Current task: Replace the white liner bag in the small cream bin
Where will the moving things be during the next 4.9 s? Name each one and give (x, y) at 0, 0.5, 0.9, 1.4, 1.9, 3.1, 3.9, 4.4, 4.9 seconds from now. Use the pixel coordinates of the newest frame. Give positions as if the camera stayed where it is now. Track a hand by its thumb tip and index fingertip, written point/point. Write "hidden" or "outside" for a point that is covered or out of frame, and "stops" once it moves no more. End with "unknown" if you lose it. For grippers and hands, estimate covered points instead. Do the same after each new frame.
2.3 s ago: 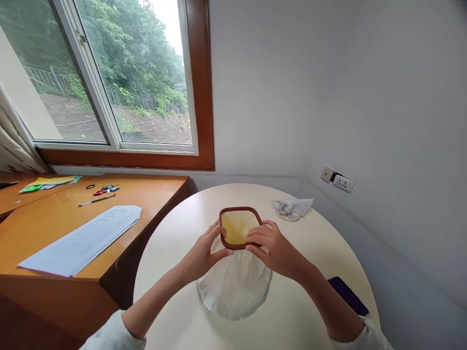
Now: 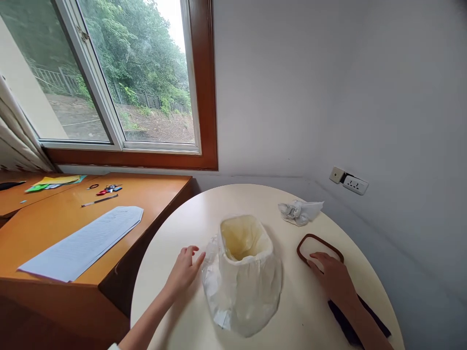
brown bin rim ring: (320, 253) (325, 264) stops
white plastic liner bag: (243, 284) (242, 279) (245, 262) (245, 242) (245, 238) (275, 247) (286, 246) (224, 261) (227, 263)
left hand: (205, 251)/(201, 251) (212, 248)/(208, 256) (204, 232)/(203, 232) (178, 229)/(175, 226) (185, 222)/(179, 220) (242, 235)/(240, 221) (204, 231)/(207, 224) unknown
right hand: (309, 260)/(308, 259) (272, 255)/(273, 264) (290, 236)/(278, 229) (313, 232)/(303, 230) (304, 216)/(293, 205) (313, 237)/(312, 242) (350, 262)/(346, 254) (218, 331)/(204, 317) (273, 247)/(267, 211)

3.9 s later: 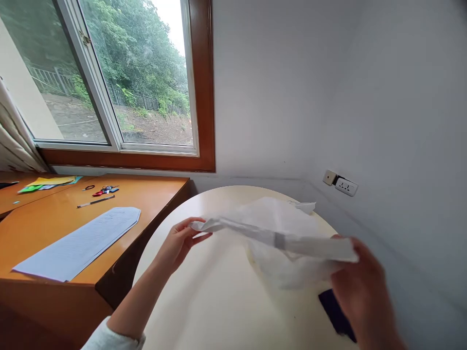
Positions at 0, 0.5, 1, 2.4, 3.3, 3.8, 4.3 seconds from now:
white plastic liner bag: (277, 241) (221, 258) (223, 259) (237, 265) (223, 273) (199, 260) (176, 254)
right hand: (332, 253)/(329, 246) (215, 321)/(202, 308) (267, 243)/(261, 210) (231, 208)/(227, 211) (223, 200)/(221, 197) (197, 278)/(209, 232) (219, 307)/(213, 305)

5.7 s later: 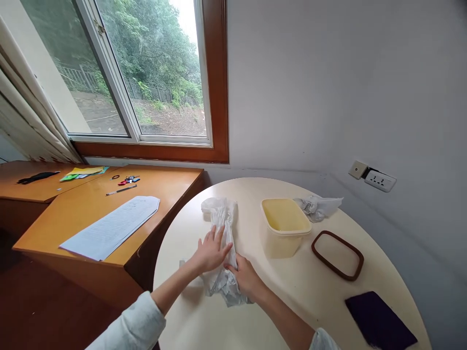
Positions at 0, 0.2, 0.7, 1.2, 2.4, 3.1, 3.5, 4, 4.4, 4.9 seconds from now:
small cream bin: (285, 227) (285, 227) (285, 227) (285, 227) (284, 225) (271, 223) stops
white plastic liner bag: (219, 253) (217, 244) (206, 231) (200, 224) (197, 228) stops
white plastic liner bag: (318, 207) (318, 207) (318, 207) (318, 207) (318, 207) (318, 207) (311, 202) (335, 194) (339, 247) (286, 292)
left hand: (229, 242)/(221, 225) (220, 243)/(216, 229) (218, 216)/(217, 206) (224, 238)/(223, 226) (274, 253)/(260, 222) (263, 242)/(251, 226) (262, 242)/(253, 230) (263, 242)/(248, 220) (252, 241)/(240, 228) (281, 265)/(279, 275)

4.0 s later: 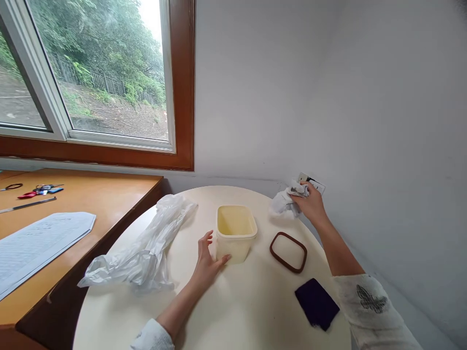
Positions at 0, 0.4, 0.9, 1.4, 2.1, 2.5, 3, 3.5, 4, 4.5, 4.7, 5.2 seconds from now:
white plastic liner bag: (287, 201) (289, 248) (247, 301) (244, 307) (239, 300) (237, 312) (234, 303) (233, 306) (234, 303) (235, 302) (235, 298) (227, 279)
left hand: (228, 253)/(213, 232) (216, 254)/(204, 242) (243, 274)/(242, 284) (239, 283)/(238, 295) (235, 274)/(229, 287) (241, 292)/(238, 304) (227, 284)/(221, 299) (232, 286)/(225, 300) (233, 281)/(221, 299) (235, 288)/(228, 295) (232, 283)/(225, 289) (211, 263)/(205, 268)
right hand: (292, 193)/(294, 186) (297, 229)/(294, 223) (248, 286)/(248, 285) (252, 282)/(239, 272) (252, 288)/(252, 290) (250, 301)/(248, 301) (250, 301)/(249, 299) (245, 298)/(245, 298) (247, 299)/(247, 293) (253, 296)/(252, 296) (253, 296)/(248, 280) (250, 283)/(250, 290)

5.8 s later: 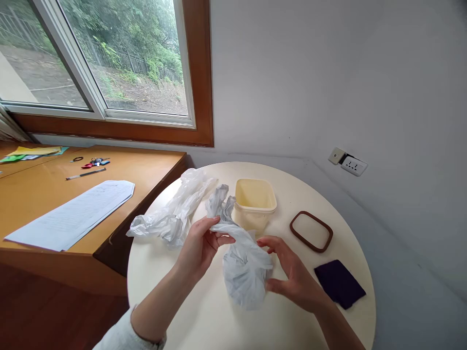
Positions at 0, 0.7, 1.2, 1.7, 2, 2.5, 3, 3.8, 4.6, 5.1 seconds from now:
white plastic liner bag: (242, 255) (268, 263) (276, 149) (259, 163) (258, 171) (251, 172) (246, 166) (254, 168) (249, 159) (252, 161)
left hand: (222, 218)/(221, 226) (276, 322)/(262, 235) (253, 172)/(259, 178) (249, 169)/(251, 178) (246, 178)/(243, 183) (251, 179)/(247, 174) (244, 146)/(241, 143) (247, 146)/(242, 145) (243, 141)/(237, 130) (217, 133)/(222, 133)
right hand: (262, 281)/(260, 243) (283, 224)/(263, 222) (328, 78)/(293, 84) (275, 130)/(270, 134) (271, 140)/(270, 145) (263, 149)/(263, 154) (253, 159)/(255, 145) (258, 148)/(257, 153) (257, 143)/(267, 139) (294, 148)/(293, 144)

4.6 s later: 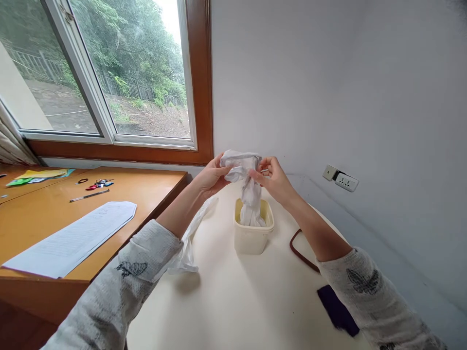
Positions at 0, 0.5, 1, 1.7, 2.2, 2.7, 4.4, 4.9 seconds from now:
white plastic liner bag: (246, 183) (249, 184) (256, 187) (263, 220) (251, 212) (254, 213) (262, 216) (259, 213)
left hand: (240, 167)/(235, 158) (217, 160)/(222, 160) (198, 166)/(200, 166) (249, 219)/(243, 191) (218, 174)/(217, 175) (220, 213)/(219, 205) (232, 192)/(228, 196) unknown
right hand: (252, 170)/(261, 165) (286, 171)/(285, 167) (315, 172)/(318, 168) (293, 172)/(288, 164) (298, 197)/(301, 199) unknown

